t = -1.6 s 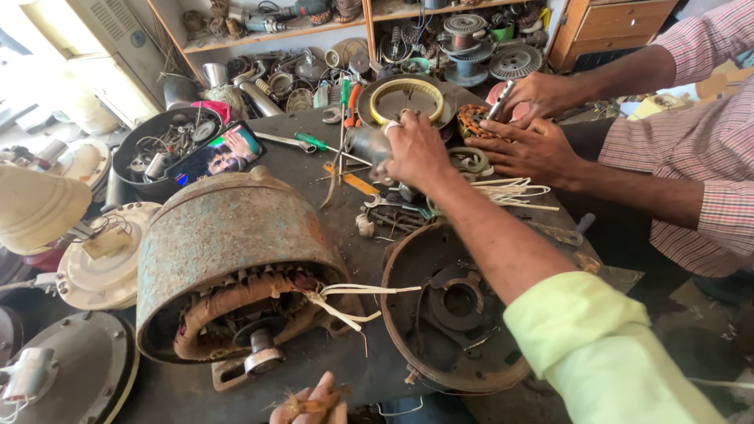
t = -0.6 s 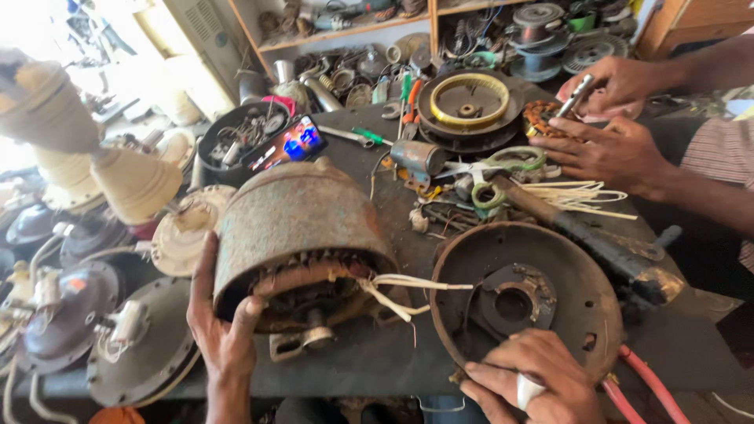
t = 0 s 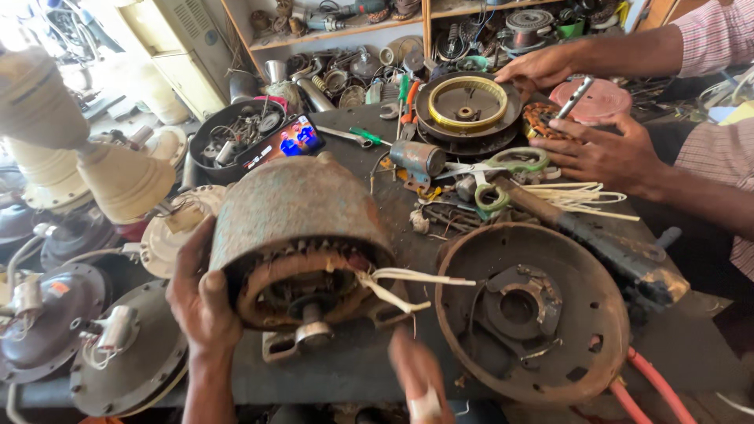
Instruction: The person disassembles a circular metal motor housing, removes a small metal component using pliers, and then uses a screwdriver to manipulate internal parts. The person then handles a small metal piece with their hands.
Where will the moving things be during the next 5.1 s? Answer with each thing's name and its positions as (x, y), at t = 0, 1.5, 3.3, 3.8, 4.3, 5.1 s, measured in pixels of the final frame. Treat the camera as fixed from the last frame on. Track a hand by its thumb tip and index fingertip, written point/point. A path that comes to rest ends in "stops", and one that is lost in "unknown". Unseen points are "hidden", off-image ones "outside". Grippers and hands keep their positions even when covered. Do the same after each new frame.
rusty round motor end cover: (530, 313) (530, 313) hidden (538, 318) (500, 316) (399, 350)
blue-grey electric motor body with windings: (303, 247) (287, 233) (240, 239) stops
left hand: (210, 277)/(206, 224) (218, 256)/(200, 208) unknown
right hand: (399, 336)/(414, 296) (378, 222)/(362, 196) unknown

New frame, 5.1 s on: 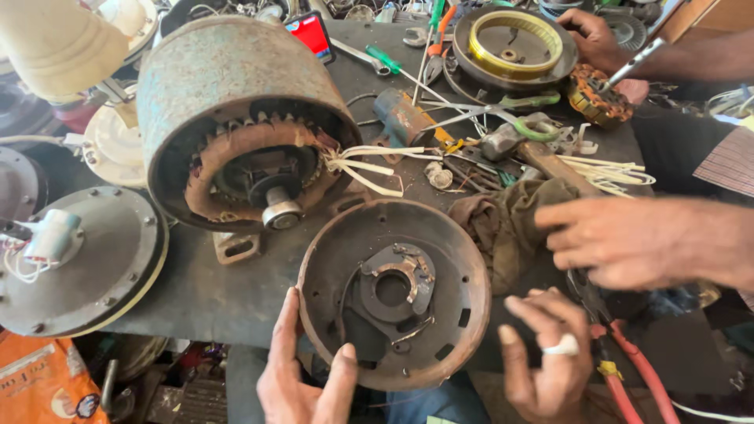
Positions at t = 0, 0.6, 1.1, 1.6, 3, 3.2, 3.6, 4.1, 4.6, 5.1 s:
rusty round motor end cover: (394, 293) (389, 303) (388, 304) (397, 297) (425, 322) (406, 308) (402, 307) (403, 304) (400, 309) (397, 308)
left hand: (345, 350)/(289, 289) (300, 304)/(286, 261) (295, 347)/(285, 311) (326, 398)/(316, 349) (421, 200)/(409, 146) (343, 311)/(336, 268) (332, 309)/(333, 283) (354, 280)/(353, 266) (315, 300)/(338, 265) (330, 304)/(314, 254)
right hand: (506, 327)/(518, 303) (451, 309)/(460, 276) (465, 304)/(452, 256) (489, 268)/(482, 256) (589, 111)/(604, 83) (504, 202)/(525, 165) (512, 295)/(516, 283) (500, 296)/(502, 285) stops

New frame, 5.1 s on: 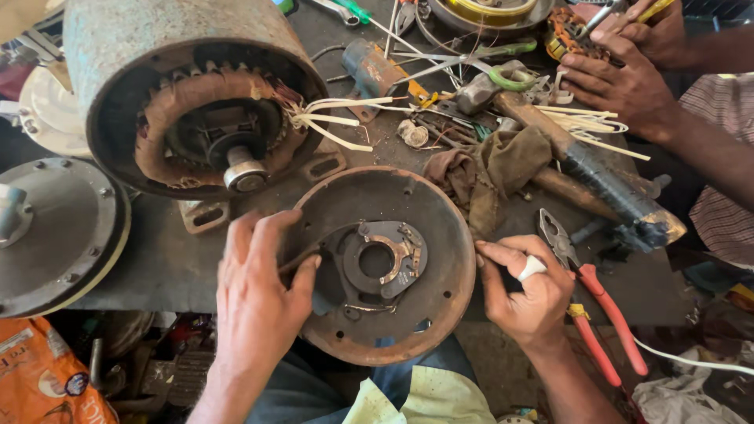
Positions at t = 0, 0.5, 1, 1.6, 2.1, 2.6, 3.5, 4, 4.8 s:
rusty round motor end cover: (379, 265) (381, 262) (377, 264) (364, 259) (375, 262) (386, 281) (378, 293) stops
red-handled pliers: (586, 294) (586, 294) (586, 294) (586, 294) (590, 310) (431, 404) (446, 390) (458, 406) (461, 368)
left hand: (311, 265)/(291, 215) (319, 309)/(325, 278) (378, 326)/(387, 315) (397, 320)/(386, 302) (310, 267)/(288, 226) (305, 311)/(278, 257) (298, 326)/(267, 280) stops
right hand: (485, 255)/(484, 244) (485, 260)/(484, 249) (490, 261)/(487, 251) (532, 297)/(539, 275) (598, 350)/(597, 319) outside/(466, 416) outside/(466, 409) outside (529, 420)/(532, 398)

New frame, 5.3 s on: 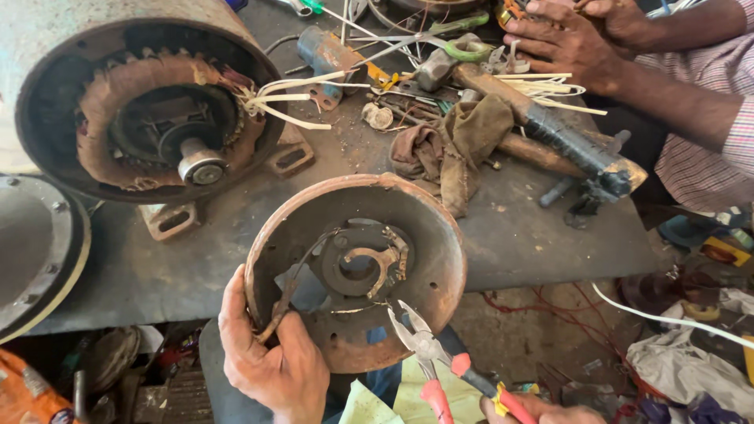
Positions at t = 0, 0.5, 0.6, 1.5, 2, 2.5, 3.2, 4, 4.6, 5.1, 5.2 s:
rusty round motor end cover: (356, 272) (360, 273) (364, 270) (366, 259) (367, 251) (353, 243) (356, 265) (359, 261) (359, 260) (362, 248) (359, 251)
red-handled pliers: (448, 369) (446, 358) (463, 348) (462, 315) (461, 300) (512, 317) (432, 358) (432, 356) (437, 356) (442, 358) (445, 360)
left hand: (278, 312)/(240, 274) (286, 314)/(244, 273) (288, 312)/(249, 270) (288, 290)/(260, 230) (285, 265)/(274, 200) (289, 254)/(239, 209) (279, 299)/(240, 260) (282, 299)/(242, 259) (287, 297)/(243, 251) (281, 280)/(265, 223) (281, 280)/(266, 223)
right hand: (540, 410)/(515, 409) (504, 395)/(499, 392) (519, 394)/(527, 382) (537, 357)/(527, 344) (525, 314)/(526, 314) (545, 367)/(537, 362) (470, 399)/(448, 364) (472, 382)/(449, 366) (462, 414)/(450, 371) (465, 385)/(440, 374) (478, 381)/(450, 368)

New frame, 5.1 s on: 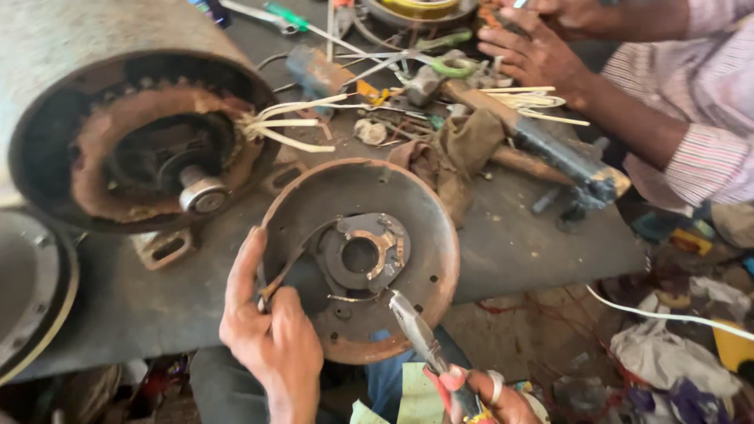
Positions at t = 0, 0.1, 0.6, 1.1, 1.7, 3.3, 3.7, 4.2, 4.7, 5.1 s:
rusty round motor end cover: (359, 259) (357, 262) (346, 258) (346, 254) (352, 246) (361, 251) (354, 253) (355, 250) (347, 247) (338, 242)
red-handled pliers: (438, 363) (442, 365) (564, 275) (461, 153) (497, 197) (426, 338) (422, 338) (422, 338) (507, 343) (473, 177)
left hand: (281, 296)/(262, 240) (280, 297)/(263, 240) (266, 284)/(240, 233) (278, 278)/(234, 236) (453, 270)/(421, 246) (331, 258)/(272, 181) (325, 258)/(261, 186) (320, 253)/(261, 181) (311, 249)/(251, 180) (307, 248)/(245, 191)
right hand: (463, 388)/(438, 379) (475, 383)/(447, 372) (526, 298)/(519, 256) (477, 207)/(486, 177) (493, 250)/(494, 237) (506, 383)/(471, 380) (495, 383)/(466, 374) (476, 372)/(437, 350) (536, 366)/(522, 342) (495, 218)/(497, 198)

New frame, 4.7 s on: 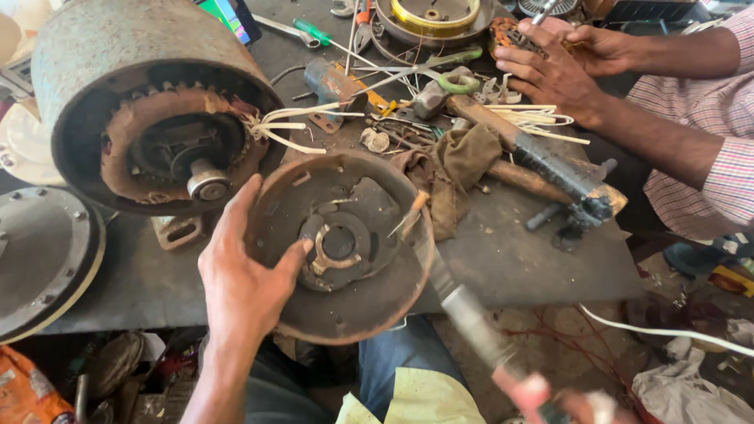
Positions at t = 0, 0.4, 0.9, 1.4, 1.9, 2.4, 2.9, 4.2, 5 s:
rusty round motor end cover: (338, 245) (335, 241) (323, 239) (327, 237) (333, 232) (330, 226) (359, 242) (347, 246) (354, 246)
red-handled pliers: (501, 359) (472, 188) (460, 184) stops
brown cloth rag: (450, 163) (450, 163) (450, 163) (450, 163) (450, 163) (450, 163) (450, 163) (463, 108) hidden
left hand: (305, 244)/(254, 176) (304, 244)/(253, 187) (316, 279)/(279, 211) (330, 280)/(309, 210) (344, 269)/(313, 203) (299, 298)/(309, 273) (420, 324)/(390, 312) (406, 309)/(401, 288) (378, 329)/(369, 301)
right hand: (528, 386)/(517, 361) (490, 230)/(494, 210) (481, 238)/(487, 220) (482, 237)/(483, 228) (485, 236)/(484, 228) (484, 231)/(485, 221) (491, 153)/(500, 142) (433, 142)/(459, 136) (463, 105)/(482, 81)

